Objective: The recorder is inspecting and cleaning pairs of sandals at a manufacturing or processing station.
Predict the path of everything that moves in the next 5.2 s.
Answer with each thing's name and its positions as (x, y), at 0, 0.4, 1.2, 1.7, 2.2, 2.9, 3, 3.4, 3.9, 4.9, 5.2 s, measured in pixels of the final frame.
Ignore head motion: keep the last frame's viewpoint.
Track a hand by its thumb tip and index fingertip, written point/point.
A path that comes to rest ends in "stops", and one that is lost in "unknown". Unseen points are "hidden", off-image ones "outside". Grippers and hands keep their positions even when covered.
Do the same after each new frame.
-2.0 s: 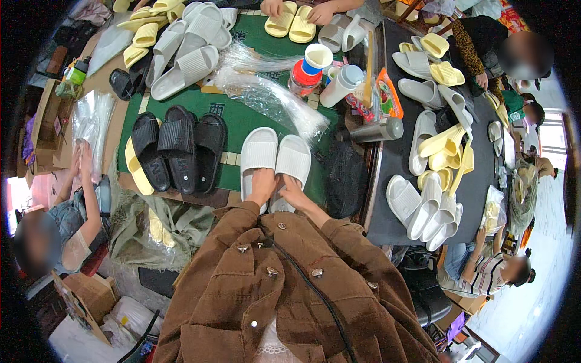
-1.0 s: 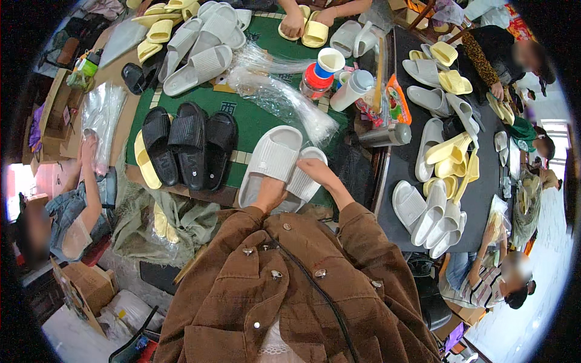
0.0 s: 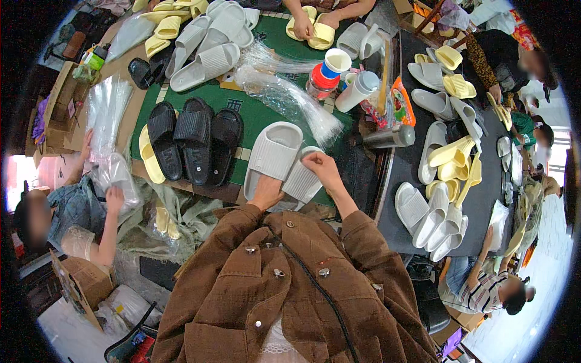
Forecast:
light gray slide sandal: (273, 160) (277, 164) (279, 170) (277, 172) (278, 166) (271, 166) (271, 165) (277, 170) (279, 171) (274, 166) (273, 156)
left hand: (284, 187)/(286, 166) (286, 188)/(289, 170) (288, 193)/(295, 174) (285, 199)/(287, 183) (276, 175)/(279, 171) (273, 172)/(269, 161) (277, 173)/(273, 162) (288, 178)/(283, 158) (269, 169)/(286, 162) (259, 164)/(272, 157) (252, 168)/(257, 162)
right hand: (304, 163)/(304, 163) (317, 143)/(313, 142) (299, 164)/(304, 162) (298, 168)/(303, 167) (307, 157)/(306, 164) (302, 159)/(302, 166) (302, 159)/(303, 165) (308, 159)/(306, 167) (307, 161)/(309, 169) (305, 153)/(301, 154) (319, 145)/(316, 147)

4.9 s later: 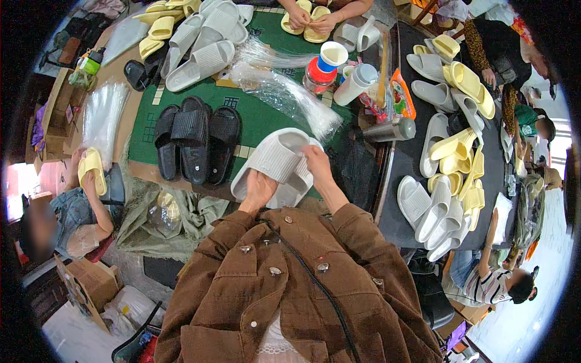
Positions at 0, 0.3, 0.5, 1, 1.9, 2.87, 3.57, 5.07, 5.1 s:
light gray slide sandal: (272, 162) (271, 152) (274, 150) (277, 150) (267, 154) (265, 157) (270, 153) (179, 136) (179, 136)
light gray slide sandal: (296, 184) (296, 184) (296, 184) (302, 183) (299, 185) (300, 180) (308, 172) (198, 148) (198, 148)
light gray slide sandal: (414, 201) (414, 201) (414, 201) (414, 201) (414, 201) (414, 201) (414, 201) (358, 189) (352, 185)
light gray slide sandal: (435, 208) (435, 208) (435, 208) (435, 208) (435, 208) (435, 208) (439, 201) (388, 185) (383, 179)
left hand: (256, 161)/(270, 154) (250, 166)/(255, 160) (271, 162)/(270, 154) (305, 157)/(311, 147) (304, 164)/(304, 161) (300, 164)/(300, 161) (288, 176)/(304, 160) (250, 163)/(257, 152) (262, 166)/(268, 156)
right hand: (303, 149)/(299, 150) (316, 140)/(314, 142) (308, 146)/(306, 149) (316, 149)/(312, 154) (317, 162)/(312, 144) (304, 162)/(300, 155) (435, 208)/(433, 204) (381, 193)/(385, 191) (376, 188)/(379, 186)

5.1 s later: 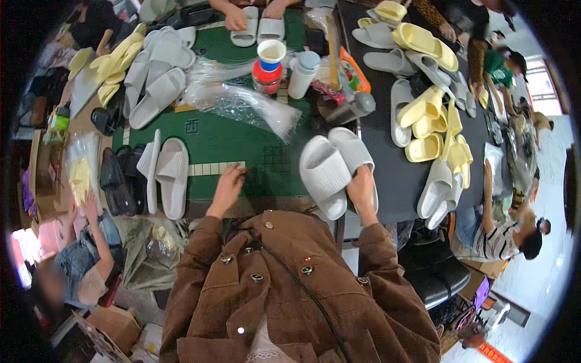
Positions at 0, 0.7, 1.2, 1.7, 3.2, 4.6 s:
light gray slide sandal: (324, 174) (232, 168) (233, 168) (242, 172) stops
light gray slide sandal: (354, 161) (267, 166) (268, 167) (272, 174) (272, 177) (271, 172)
left hand: (234, 178)/(237, 167) (228, 179)/(215, 166) (259, 177)/(258, 157) (260, 185)/(262, 166) (240, 199)/(239, 200) (263, 184)/(252, 177)
right hand: (350, 171)/(354, 169) (268, 179)/(271, 167) (292, 162)/(296, 151) (291, 150)/(286, 148) (304, 172)/(303, 169) (263, 186)/(264, 177)

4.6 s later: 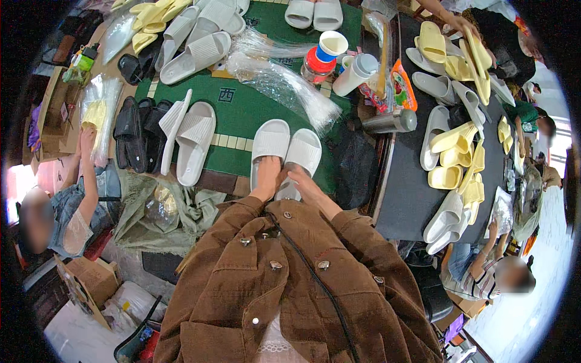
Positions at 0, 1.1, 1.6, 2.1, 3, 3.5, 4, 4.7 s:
light gray slide sandal: (270, 152) (268, 147) (269, 149) (275, 149) (272, 164) stops
light gray slide sandal: (300, 161) (301, 165) (300, 170) (303, 172) (300, 178) stops
left hand: (286, 170)/(277, 161) (286, 166)/(285, 148) (284, 167)/(281, 153) (282, 170)/(280, 155) (279, 168)/(278, 157) (286, 165)/(282, 151) stops
right hand: (288, 173)/(289, 164) (298, 148)/(300, 154) (304, 151)/(301, 155) (329, 135)/(323, 137) (300, 150)/(299, 152) (302, 153)/(301, 152) (297, 159)/(294, 155) (297, 162)/(294, 160)

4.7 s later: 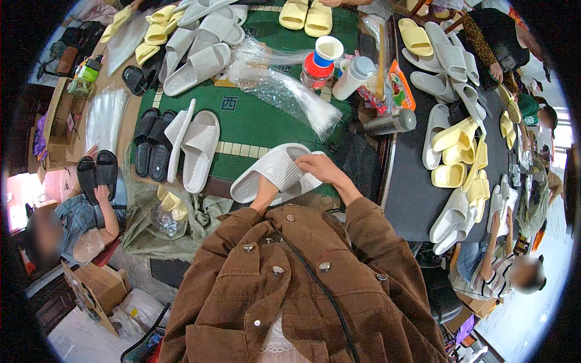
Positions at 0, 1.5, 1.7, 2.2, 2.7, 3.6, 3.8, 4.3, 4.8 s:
light gray slide sandal: (271, 171) (305, 163) (323, 161) (323, 161) (279, 160) (175, 145) stops
light gray slide sandal: (302, 183) (302, 183) (302, 183) (302, 183) (305, 171) (208, 138) (207, 140) stops
light gray slide sandal: (451, 214) (451, 214) (450, 218) (445, 216) (427, 219) (397, 205) (366, 183) (271, 146) (265, 153)
light gray slide sandal: (458, 232) (458, 232) (461, 233) (462, 225) (448, 226) (426, 203) (397, 168) (305, 140) (296, 159)
left hand: (290, 170)/(285, 157) (260, 165)/(260, 161) (268, 168)/(266, 163) (269, 186)/(274, 171) (286, 183)/(291, 168) (200, 153)/(196, 139) (203, 158)/(197, 143) (238, 160)/(230, 149) (288, 149)/(290, 128)
right hand: (300, 166)/(297, 165) (429, 201)/(426, 197) (449, 225)/(447, 224) (453, 221)/(454, 216) (437, 228)/(439, 222) (413, 217)/(413, 214) (390, 196)/(390, 193) (289, 161)/(291, 150) (327, 171)/(320, 170)

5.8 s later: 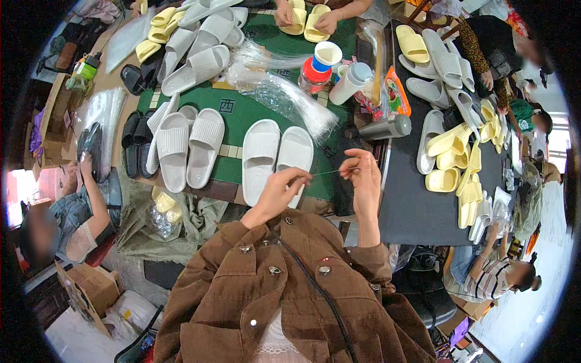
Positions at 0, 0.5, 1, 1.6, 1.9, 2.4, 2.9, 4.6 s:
thin clear plastic tie: (325, 172) (297, 179) (286, 184) (269, 211) (269, 205) hidden hidden hidden
left hand: (303, 182)/(309, 178) (283, 187)/(286, 182) (271, 199)/(272, 196) (254, 218)/(256, 214) (255, 207)/(255, 205) (271, 188)/(270, 183) (271, 194)/(281, 180) (289, 194)/(283, 177)
right hand: (367, 154)/(349, 155) (325, 173)/(321, 165) (307, 174)/(301, 172) (282, 210)/(280, 211) (282, 200)/(281, 201) (287, 174)/(283, 172) (284, 176)/(283, 168) (283, 136)/(286, 133)

